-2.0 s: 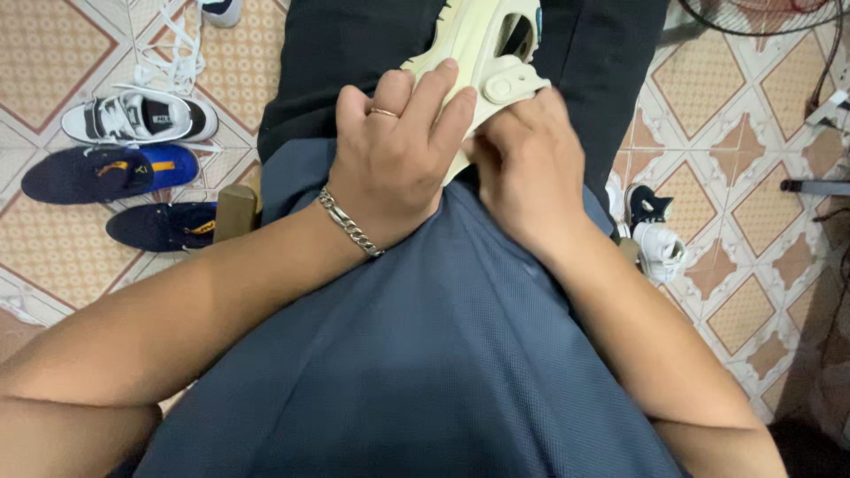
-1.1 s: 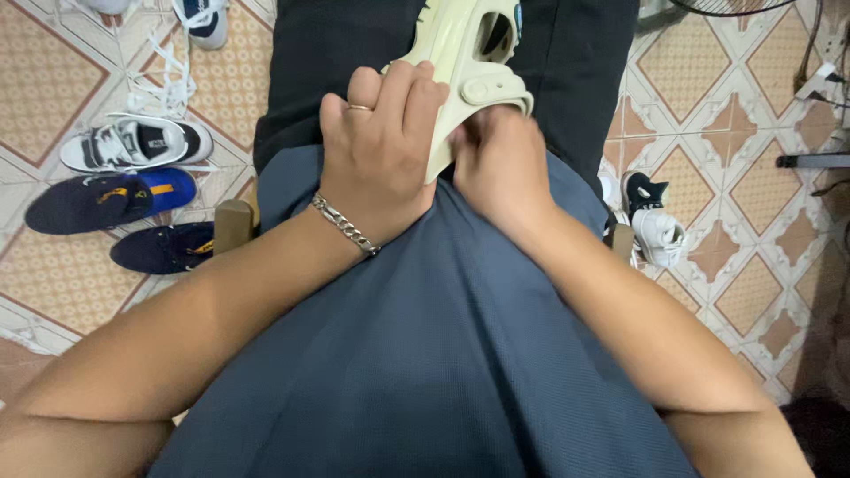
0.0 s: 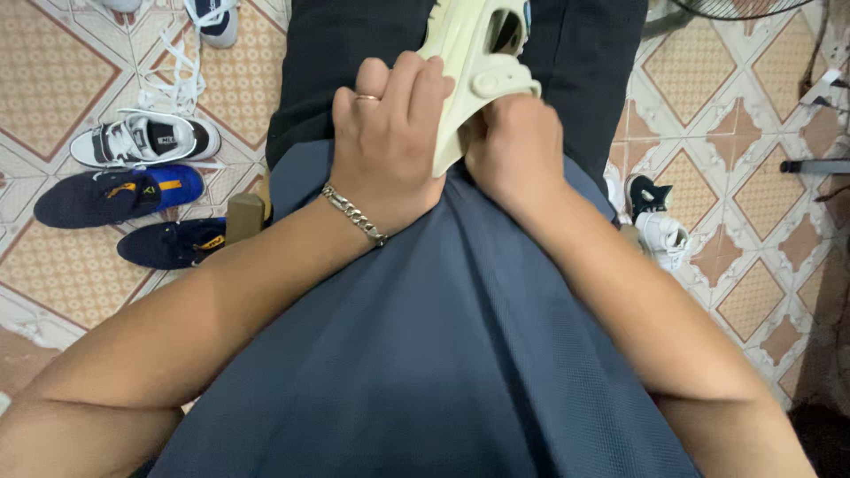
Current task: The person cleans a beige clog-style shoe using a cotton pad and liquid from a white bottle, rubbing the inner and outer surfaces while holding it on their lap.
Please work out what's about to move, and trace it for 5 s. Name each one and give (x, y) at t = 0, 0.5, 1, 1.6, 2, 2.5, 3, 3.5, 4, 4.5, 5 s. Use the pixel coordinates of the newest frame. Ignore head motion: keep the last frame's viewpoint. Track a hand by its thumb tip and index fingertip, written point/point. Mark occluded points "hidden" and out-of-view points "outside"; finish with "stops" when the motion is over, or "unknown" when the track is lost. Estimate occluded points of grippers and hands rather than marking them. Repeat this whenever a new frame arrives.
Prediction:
crumpled white cotton pad: hidden hidden (438, 150) (445, 143) (445, 137) (431, 130) (439, 129) (447, 127) (439, 130) (469, 91) (555, 126)
left hand: (438, 127)/(437, 65) (442, 129)/(437, 58) (446, 131)/(437, 54) (435, 129)/(431, 58) (430, 144)/(421, 65) (441, 126)/(413, 60) (447, 144)/(420, 73) (444, 146)/(410, 59) (442, 148)/(412, 60) (439, 150)/(410, 55) (437, 151)/(404, 57)
right hand: (464, 126)/(476, 126) (460, 135)/(476, 136) (451, 155)/(464, 149) (455, 139)/(466, 140) (440, 141)/(439, 142) (436, 127)/(439, 122) (472, 93)/(476, 90) (459, 129)/(449, 107) (454, 135)/(438, 107) (470, 133)/(452, 94) (558, 107)/(564, 97)

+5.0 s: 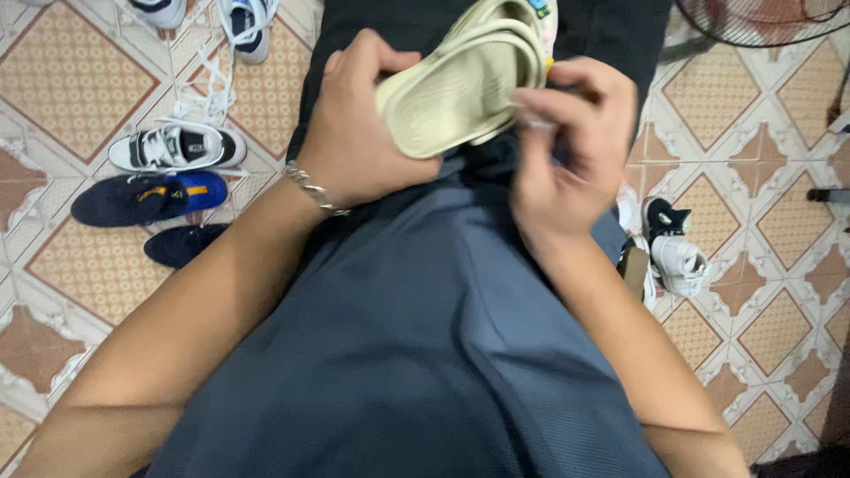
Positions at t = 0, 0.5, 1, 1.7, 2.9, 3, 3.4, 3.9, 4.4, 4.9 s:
beige clog with fries and blue charms: (467, 77) (457, 109) (477, 103) (487, 58) (456, 42) (457, 47) (464, 34) (460, 44) stops
crumpled white cotton pad: (534, 123) (619, 128) (594, 126) (515, 116) hidden hidden (489, 63) (479, 73) hidden hidden
left hand: (432, 152)/(401, 66) (404, 171)/(406, 67) (460, 176)/(480, 58) (478, 75)/(427, 76) (473, 112)/(471, 108) (475, 111)/(470, 106) (456, 101)/(454, 108) (456, 106)/(452, 114) stops
right hand: (537, 107)/(539, 96) (617, 128)/(635, 112) (586, 128)/(595, 116) (517, 118)/(516, 107) (498, 67)/(501, 57) (490, 67)/(496, 58) (488, 67)/(492, 60) (482, 77)/(491, 70) (489, 74)/(491, 64) (489, 71)/(490, 64)

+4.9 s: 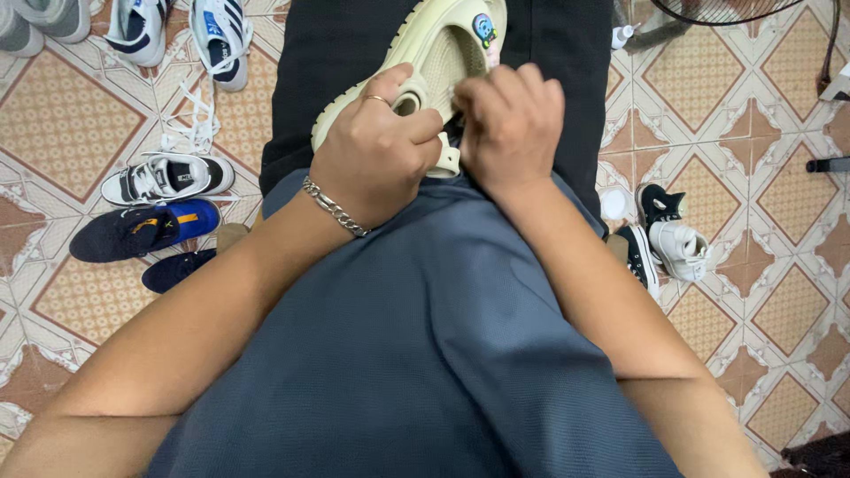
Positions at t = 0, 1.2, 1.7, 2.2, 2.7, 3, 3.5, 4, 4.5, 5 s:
beige clog with fries and blue charms: (421, 81) (423, 78) (429, 81) (428, 77) (432, 79) (430, 76) (433, 74) (435, 63) (433, 64) (450, 61)
crumpled white cotton pad: hidden (455, 90) hidden hidden hidden hidden hidden hidden (601, 35) (556, 50)
left hand: (423, 140)/(415, 149) (422, 139)/(416, 153) (423, 142)/(425, 143) (426, 144)/(426, 142) (426, 143)/(428, 140) (426, 145)/(428, 143) (435, 148)/(431, 139) (444, 138)/(439, 126) (432, 131)/(429, 51) (447, 124)/(467, 61)
right hand: (456, 101)/(455, 96) (460, 87)/(461, 86) (462, 93)/(461, 89) (461, 94)/(460, 91) (463, 104)/(459, 98) (468, 69)/(460, 64) (477, 45)/(467, 35) (466, 18)/(462, 5) (612, 35)/(612, 33) (555, 60)/(572, 40)

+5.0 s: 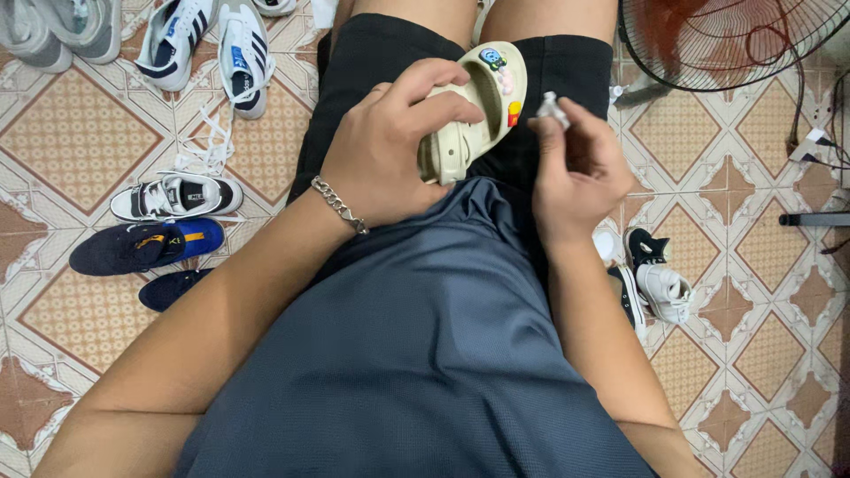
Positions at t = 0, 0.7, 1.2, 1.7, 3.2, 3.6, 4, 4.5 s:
beige clog with fries and blue charms: (458, 117) (455, 171) (419, 172) (394, 172) (396, 179) (388, 189) (387, 190) (387, 197)
crumpled white cotton pad: (551, 110) (562, 141) (572, 137) (488, 155) (486, 162) (475, 174) (485, 187) (472, 182)
left hand: (453, 170)/(474, 117) (485, 192)/(461, 161) (470, 146)/(465, 110) (466, 142)/(455, 127) (471, 150)/(467, 134) (471, 159)/(462, 126) (466, 163)/(464, 137) (465, 157)/(470, 138)
right hand: (551, 118)/(565, 102) (565, 148)/(569, 136) (566, 144)/(582, 125) (487, 153)/(496, 148) (489, 163)/(492, 154) (476, 180)/(484, 171) (491, 186)/(490, 181) (480, 181)/(480, 172)

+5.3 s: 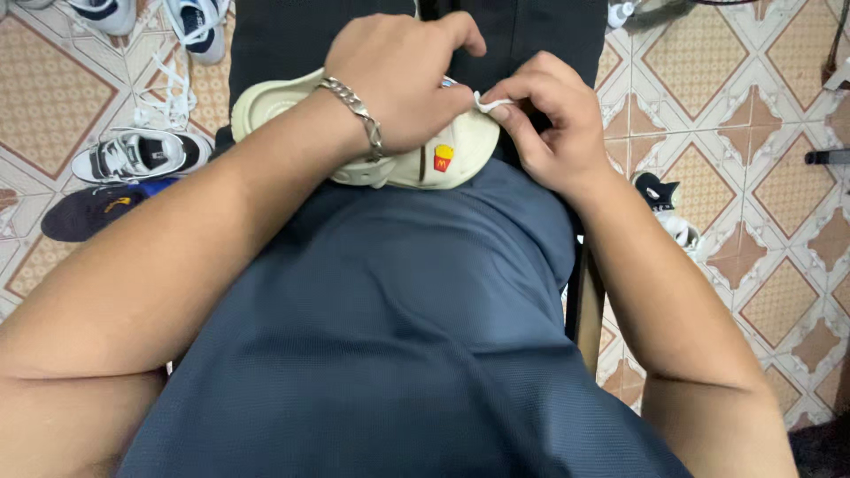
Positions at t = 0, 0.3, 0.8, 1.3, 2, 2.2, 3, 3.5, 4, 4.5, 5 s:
beige clog with fries and blue charms: (372, 135) (368, 131) (367, 128) (372, 123) (366, 125) (363, 123) (402, 98) (392, 102) (372, 106) (374, 100) (374, 98)
crumpled white cotton pad: (490, 104) (473, 110) (469, 121) (469, 121) (469, 121) (469, 121) (618, 97) (540, 86) (502, 83) (465, 81) (465, 77)
left hand: (463, 87)/(467, 46) (460, 83)/(468, 41) (459, 86)/(468, 34) (462, 81)/(471, 30) (460, 82)/(471, 24) (462, 81)/(475, 22) (464, 67)/(470, 45) (452, 40)/(460, 41) (454, 46)/(460, 22) (458, 51)/(463, 16) (466, 54)/(461, 11)
right hand: (486, 108)/(488, 102) (476, 111)/(480, 106) (474, 125)/(477, 118) (471, 111)/(477, 102) (470, 119)/(471, 107) (477, 129)/(478, 118) (633, 106)/(613, 104) (537, 94)/(541, 85) (457, 76)/(462, 64) (467, 87)/(468, 72) (461, 84)/(463, 68)

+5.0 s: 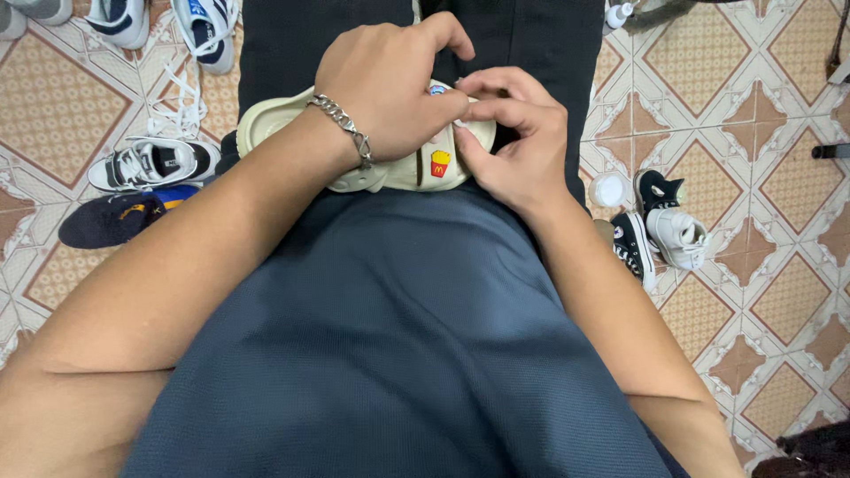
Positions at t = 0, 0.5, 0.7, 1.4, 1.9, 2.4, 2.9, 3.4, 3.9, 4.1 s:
beige clog with fries and blue charms: (372, 143) (376, 143) (378, 142) (370, 142) (405, 143) (423, 157) (316, 164) outside outside outside
crumpled white cotton pad: (462, 119) (468, 106) (470, 112) (476, 133) (481, 149) (626, 139) hidden hidden hidden hidden
left hand: (462, 100)/(457, 57) (452, 88)/(455, 39) (455, 92)/(458, 39) (457, 95)/(461, 38) (473, 105)/(462, 58) (367, 257)/(416, 144) (408, 164)/(364, 173) outside outside outside
right hand: (458, 126)/(460, 112) (461, 107)/(464, 96) (451, 116)/(444, 99) (462, 115)/(460, 99) (490, 144)/(494, 134) (612, 128)/(633, 108) (614, 106)/(623, 86) outside (466, 8)/outside (474, 5)/outside

